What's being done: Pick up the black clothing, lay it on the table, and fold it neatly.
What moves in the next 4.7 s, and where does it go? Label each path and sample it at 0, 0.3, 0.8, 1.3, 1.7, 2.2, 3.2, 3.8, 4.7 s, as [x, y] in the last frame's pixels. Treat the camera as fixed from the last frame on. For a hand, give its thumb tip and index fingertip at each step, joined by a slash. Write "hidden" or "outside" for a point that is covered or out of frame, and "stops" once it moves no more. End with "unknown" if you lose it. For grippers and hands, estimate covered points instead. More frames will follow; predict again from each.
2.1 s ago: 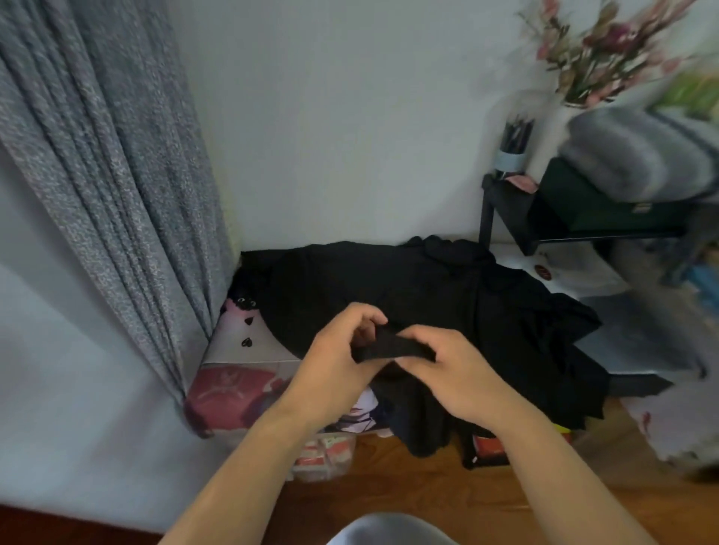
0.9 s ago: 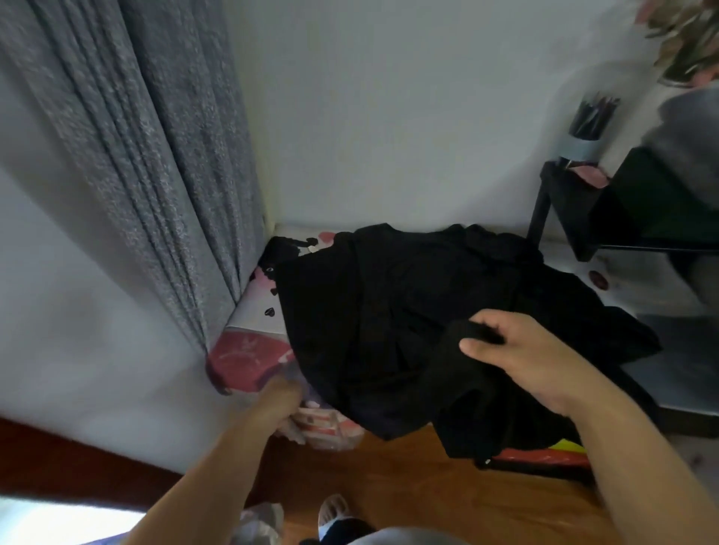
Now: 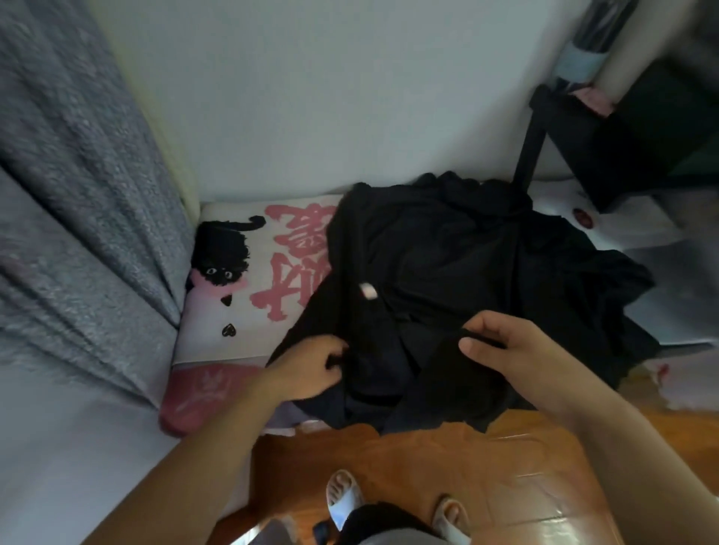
black garment: [449, 298] [461, 301] [483, 312] [558, 350] outside outside outside outside outside
left hand: [336, 366]/[346, 358] [372, 358]/[365, 335] [362, 338]/[353, 333] [326, 283]/[342, 294] [603, 405]/[612, 359] [693, 475]/[671, 404] outside outside [449, 464]/[492, 468]
right hand: [457, 340]/[456, 349] [473, 360]/[471, 367] [537, 407]/[543, 410] [625, 412]/[619, 425] outside outside unknown

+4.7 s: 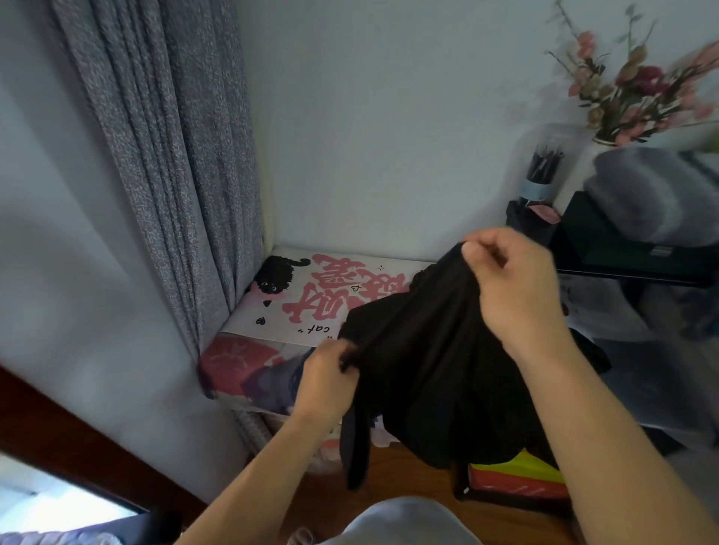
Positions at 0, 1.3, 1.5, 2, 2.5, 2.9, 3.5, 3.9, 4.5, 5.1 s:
black garment: [455, 365] [422, 311] [391, 308] [309, 281] [317, 289] [299, 313] [242, 277] [249, 277] [251, 282] [228, 262]
left hand: [348, 366]/[363, 357] [270, 307]/[274, 305] [236, 293]/[235, 288] [154, 216]/[155, 207] [141, 218]/[144, 210] [108, 203]/[112, 195] [75, 134]/[91, 142] [78, 138]/[83, 134] [57, 67]/[66, 62] outside
right hand: [468, 243]/[458, 237] [286, 319]/[272, 284] [269, 326]/[248, 288] [297, 341]/[287, 313] [404, 234]/[385, 226] [349, 283]/[342, 294] [235, 248]/[215, 242] [233, 227]/[232, 222] [245, 262]/[248, 241] [230, 203]/[253, 226]

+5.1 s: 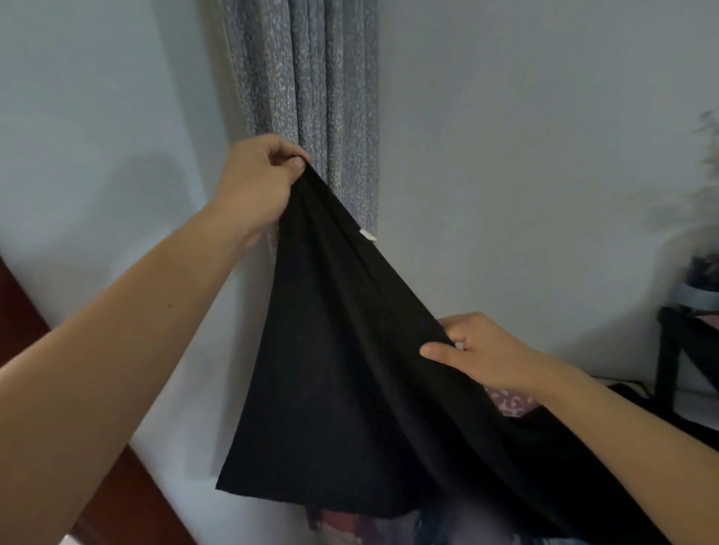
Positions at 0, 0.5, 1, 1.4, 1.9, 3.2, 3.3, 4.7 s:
black garment: [421, 416] [491, 355] [604, 379] [638, 464] [618, 498] [621, 476] [614, 442] [637, 455]
left hand: [302, 163]/[313, 165] [346, 67]/[360, 63] [370, 161]/[374, 161] [355, 330]/[362, 329] [356, 348]/[343, 362] [343, 347]/[348, 342] [340, 334]/[346, 330] [575, 302]/[583, 308]
right hand: [417, 345]/[430, 365] [591, 407]/[585, 404] outside outside outside outside outside [592, 333]/[588, 336]

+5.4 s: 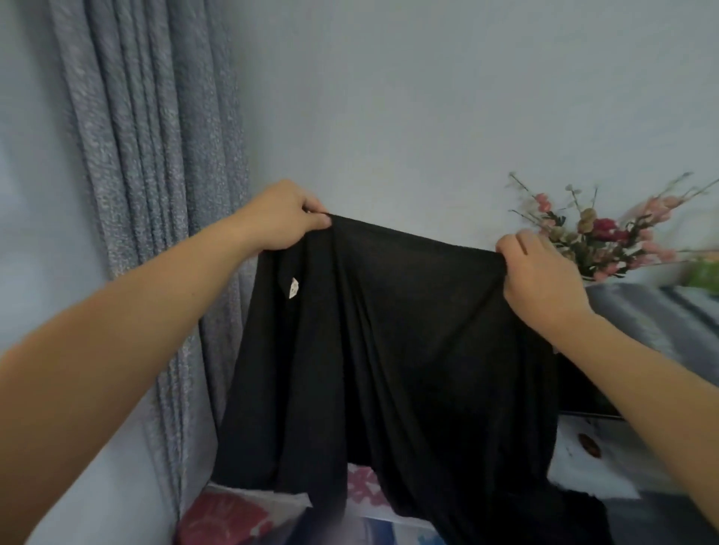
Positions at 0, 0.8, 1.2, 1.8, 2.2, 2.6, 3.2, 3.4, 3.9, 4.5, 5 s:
black garment: [404, 365] [365, 387] [356, 375] [350, 377] [356, 365] [360, 368] [362, 366] [364, 373] [404, 344] [343, 296] [357, 338]
left hand: [327, 220]/[330, 224] [349, 178]/[348, 177] [346, 174]/[345, 173] [306, 171]/[304, 171] [316, 157]/[313, 159] [307, 154]/[305, 154] [296, 153]/[297, 153] [287, 168]/[283, 166] [241, 177]/[236, 179] [202, 173]/[195, 174] [209, 244]/[199, 240]
right hand: [518, 272]/[509, 252] [362, 281]/[370, 260] [363, 268]/[363, 231] [411, 361]/[411, 368] [394, 357]/[391, 354] [412, 399]/[413, 380] [408, 398]/[408, 397] [452, 423]/[456, 440] [561, 253]/[554, 261] [498, 177]/[481, 175] [493, 250]/[489, 246]

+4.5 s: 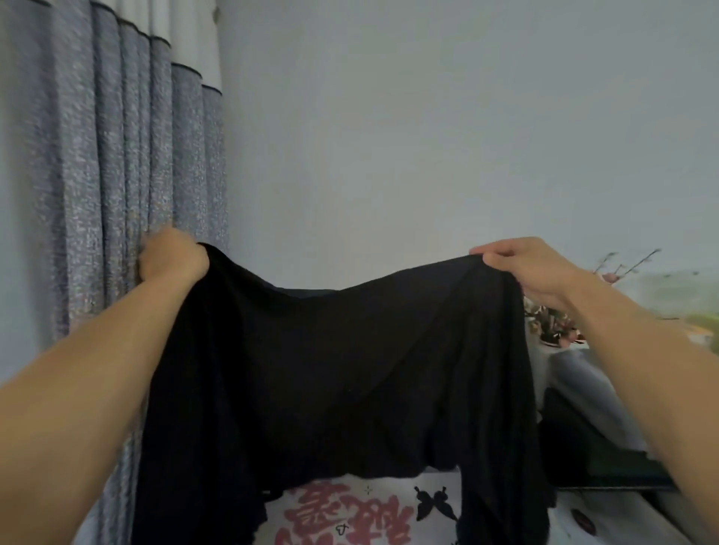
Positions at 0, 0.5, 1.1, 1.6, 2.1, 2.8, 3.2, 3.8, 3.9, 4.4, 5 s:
black garment: [343, 382] [357, 428] outside outside [367, 488] [358, 516] [363, 491] [372, 493] [371, 477] [367, 489] [357, 493]
left hand: [188, 255]/[179, 255] [187, 329]/[175, 325] [359, 444]/[355, 456] [344, 382]/[341, 399] [354, 295]/[365, 291] [325, 289]/[319, 304] [333, 271]/[333, 288] [346, 295]/[339, 314] [336, 291]/[322, 306] [323, 273]/[316, 284] [331, 266]/[329, 273]
right hand: [484, 262]/[469, 260] [483, 327]/[478, 322] [358, 433]/[352, 429] [401, 462]/[388, 450] [409, 415]/[407, 414] outside [381, 428]/[373, 408] [441, 358]/[431, 340] [462, 379]/[447, 352] [492, 531]/[457, 491] [378, 459]/[381, 439]

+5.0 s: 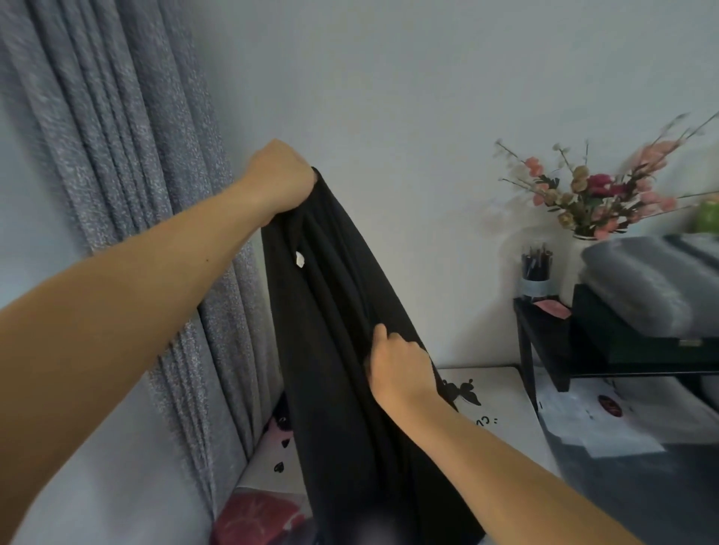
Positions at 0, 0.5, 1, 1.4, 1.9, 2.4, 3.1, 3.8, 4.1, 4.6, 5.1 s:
black garment: [348, 376] [331, 376] [327, 374] [338, 376] [348, 317] [345, 372] [329, 456] [321, 531] [392, 497] [400, 486] [352, 477]
left hand: [304, 174]/[300, 181] [295, 165]/[297, 170] [286, 162]/[288, 165] [270, 167]/[266, 168] [193, 148]/[200, 160] [190, 279]/[184, 280] [217, 400]/[211, 409] [398, 517]/[383, 509] [407, 490]/[405, 509] [401, 487]/[393, 490] [229, 415]/[226, 427]
right hand: [374, 352]/[377, 335] [358, 333]/[369, 338] [343, 353]/[356, 344] [407, 345]/[406, 352] [493, 295]/[495, 299] [496, 318]/[489, 311] [613, 490]/[612, 488] [382, 496]/[375, 495] [425, 472]/[412, 451] [430, 449]/[455, 446] [531, 430]/[519, 426]

